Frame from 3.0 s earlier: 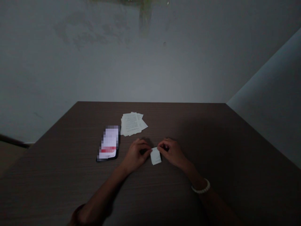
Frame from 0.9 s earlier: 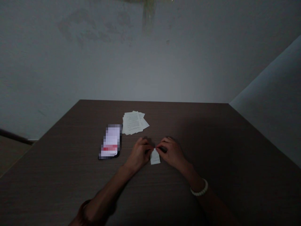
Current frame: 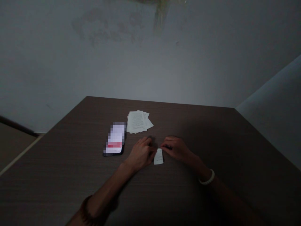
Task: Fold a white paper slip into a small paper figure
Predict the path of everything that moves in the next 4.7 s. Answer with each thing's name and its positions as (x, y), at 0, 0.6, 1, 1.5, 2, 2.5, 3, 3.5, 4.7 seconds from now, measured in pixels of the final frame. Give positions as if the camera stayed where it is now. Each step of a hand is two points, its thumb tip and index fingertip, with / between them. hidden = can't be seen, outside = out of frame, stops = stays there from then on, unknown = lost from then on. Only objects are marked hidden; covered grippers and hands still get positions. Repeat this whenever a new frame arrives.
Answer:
left hand: (156, 152)/(156, 154) (156, 152)/(155, 155) (155, 152)/(156, 154) (155, 152)/(156, 153) (156, 155)/(157, 150) (158, 163)/(157, 149) (158, 162)/(157, 149) (158, 163)/(157, 150) (156, 161)/(159, 150)
right hand: (162, 148)/(162, 149) (163, 151)/(163, 150) (163, 156)/(163, 154) (163, 160)/(161, 153) (164, 163)/(161, 154) (165, 164)/(161, 159) (166, 167)/(163, 167) (161, 147)/(162, 149) (161, 147)/(162, 149)

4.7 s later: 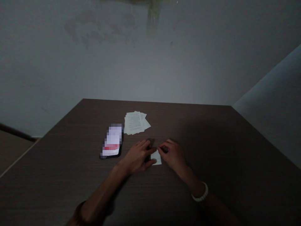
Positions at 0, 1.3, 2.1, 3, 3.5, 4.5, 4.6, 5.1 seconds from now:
small white paper slip: (157, 157) (156, 158) (156, 157) (156, 156) (156, 156) (157, 154) (158, 153) (161, 149)
left hand: (155, 161)/(157, 151) (153, 156)/(150, 156) (154, 160)/(151, 154) (154, 161)/(153, 149) (152, 155)/(153, 150) (154, 155)/(155, 155) (154, 156)/(155, 155) (154, 158)/(157, 158)
right hand: (159, 148)/(160, 149) (158, 147)/(161, 148) (161, 148)/(159, 149) (162, 164)/(157, 149) (161, 164)/(159, 151) (160, 148)/(158, 148) (160, 149)/(158, 143) (167, 152)/(164, 144)

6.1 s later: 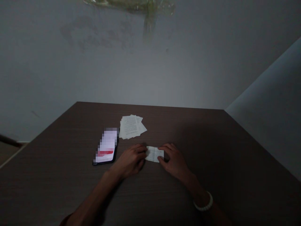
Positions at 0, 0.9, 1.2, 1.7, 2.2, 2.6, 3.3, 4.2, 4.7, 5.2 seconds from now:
small white paper slip: (154, 154) (154, 155) (152, 154) (153, 155) (153, 153) (152, 154) (152, 155) (153, 156) (150, 165) (154, 155)
left hand: (143, 159)/(146, 161) (144, 161)/(149, 162) (149, 162)/(147, 166) (150, 162)/(150, 166) (149, 154)/(151, 148) (149, 157)/(150, 152) (151, 160)/(150, 154) (152, 155)/(152, 150) (151, 159)/(152, 153) (152, 154)/(152, 151)
right hand: (160, 157)/(158, 150) (164, 155)/(159, 155) (162, 161)/(157, 158) (161, 161)/(158, 161) (159, 157)/(159, 158) (159, 154)/(160, 156) (158, 155)/(158, 155) (160, 153)/(159, 155) (161, 153)/(160, 157) (157, 155)/(156, 155)

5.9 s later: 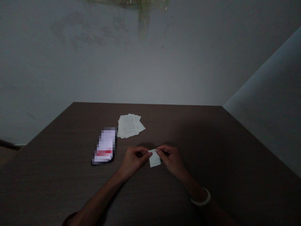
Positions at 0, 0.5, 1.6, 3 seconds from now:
right hand: (156, 150)/(155, 153) (155, 152)/(155, 154) (157, 149)/(158, 154) (159, 149)/(159, 147)

